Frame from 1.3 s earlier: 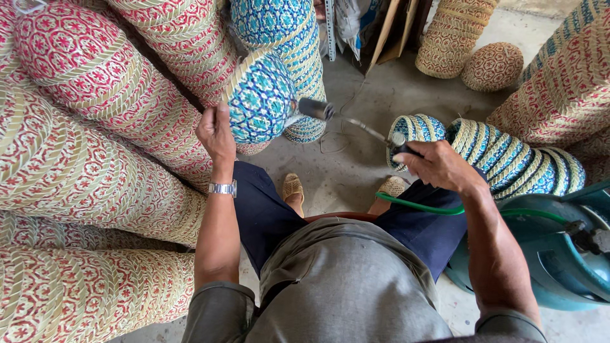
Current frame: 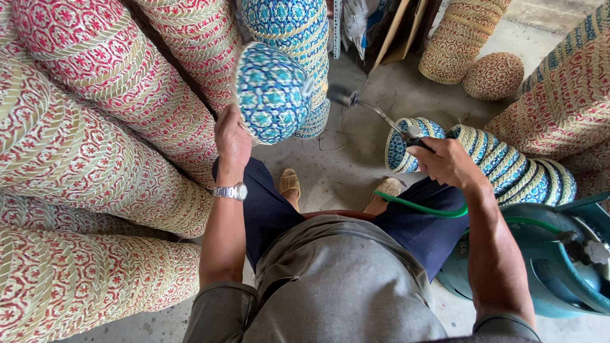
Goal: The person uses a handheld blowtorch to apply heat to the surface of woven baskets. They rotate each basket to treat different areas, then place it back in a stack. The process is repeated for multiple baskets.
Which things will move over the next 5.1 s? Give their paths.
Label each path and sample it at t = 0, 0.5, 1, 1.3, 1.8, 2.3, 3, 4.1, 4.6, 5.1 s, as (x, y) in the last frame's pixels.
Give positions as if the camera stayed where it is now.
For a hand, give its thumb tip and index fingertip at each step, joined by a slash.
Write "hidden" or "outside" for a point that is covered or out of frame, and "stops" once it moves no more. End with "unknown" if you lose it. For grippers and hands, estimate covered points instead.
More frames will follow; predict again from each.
blue patterned woven basket: (273, 93) (281, 105) (237, 68) (249, 74) (287, 92) (337, 117) (332, 131) (281, 94) (278, 90) (282, 96)
gas blowtorch with green hose: (383, 115) (380, 108) (375, 112) (378, 100) (374, 75) (407, 72) (374, 103) (325, 143) (318, 148) (347, 118)
left hand: (235, 108)/(242, 101) (264, 125)/(264, 117) (260, 128)/(263, 120) (265, 136)/(269, 129) (305, 149)/(308, 140) (364, 161)/(357, 135) (294, 148)/(297, 148) (279, 141)/(266, 127) (276, 140)/(254, 125) (280, 143)/(264, 129)
right hand: (408, 152)/(419, 167) (409, 141)/(419, 150) (405, 153)/(419, 159) (404, 137)/(414, 143) (377, 123)/(392, 129) (382, 124)/(398, 130) (393, 144)/(399, 152) (354, 167)/(363, 166) (352, 169)/(363, 170) (371, 158)/(377, 162)

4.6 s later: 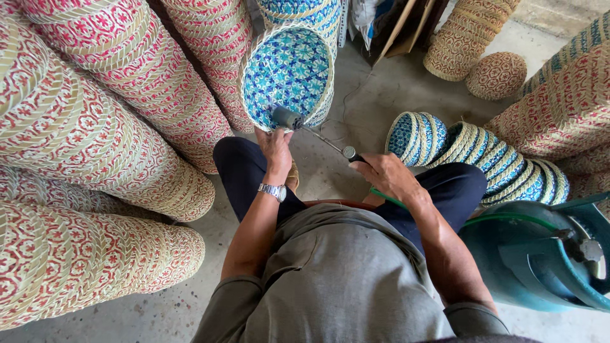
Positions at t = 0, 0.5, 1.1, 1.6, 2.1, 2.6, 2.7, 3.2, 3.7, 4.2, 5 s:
blue patterned woven basket: (287, 78) (290, 85) (301, 91) (287, 77) (317, 91) (340, 124) (342, 132) (326, 115) (261, 81) (261, 81) (273, 82)
gas blowtorch with green hose: (324, 140) (356, 112) (376, 107) (382, 112) (339, 134) (406, 86) (401, 84) (404, 91) (373, 120) (363, 129) (358, 116)
left hand: (281, 130)/(259, 112) (284, 132)/(269, 117) (283, 130)/(274, 117) (271, 121)/(266, 111) (286, 120)/(286, 117) (295, 128)/(291, 136) (299, 128)/(289, 131) (317, 146)/(316, 145) (222, 107)/(231, 93) (228, 103)/(233, 94) (239, 95)/(247, 95)
right hand: (357, 164)/(368, 166) (377, 155)/(382, 159) (393, 148)/(397, 160) (399, 151)/(400, 170) (362, 154)/(371, 156) (393, 131)/(406, 140) (390, 132)/(402, 141) (408, 130)/(409, 147) (397, 157)/(404, 174) (392, 158)/(403, 174) (387, 151)/(398, 166)

